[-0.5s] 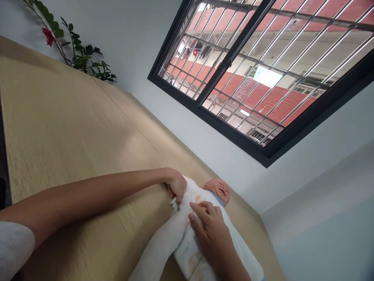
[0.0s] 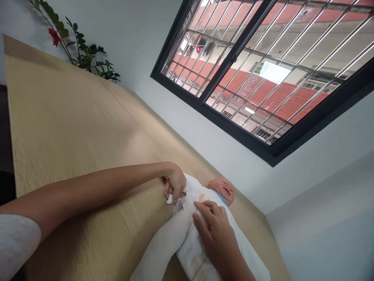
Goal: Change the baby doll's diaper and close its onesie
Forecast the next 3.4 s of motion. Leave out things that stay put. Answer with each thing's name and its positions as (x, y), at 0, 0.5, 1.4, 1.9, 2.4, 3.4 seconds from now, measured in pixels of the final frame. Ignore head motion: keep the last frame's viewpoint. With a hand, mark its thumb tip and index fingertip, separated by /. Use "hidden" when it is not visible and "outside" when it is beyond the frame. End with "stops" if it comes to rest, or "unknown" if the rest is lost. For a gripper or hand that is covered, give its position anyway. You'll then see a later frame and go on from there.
white patterned diaper: (196, 247) (196, 248) (195, 242) (197, 249) (201, 251) (205, 249)
left hand: (174, 205)/(176, 199) (178, 207)/(179, 200) (174, 194)/(174, 192) (203, 200)/(196, 198) (215, 202)/(203, 202) (208, 205)/(208, 199)
right hand: (196, 214)/(193, 204) (191, 213)/(189, 202) (187, 208)/(191, 225) (189, 216)/(188, 221) unknown

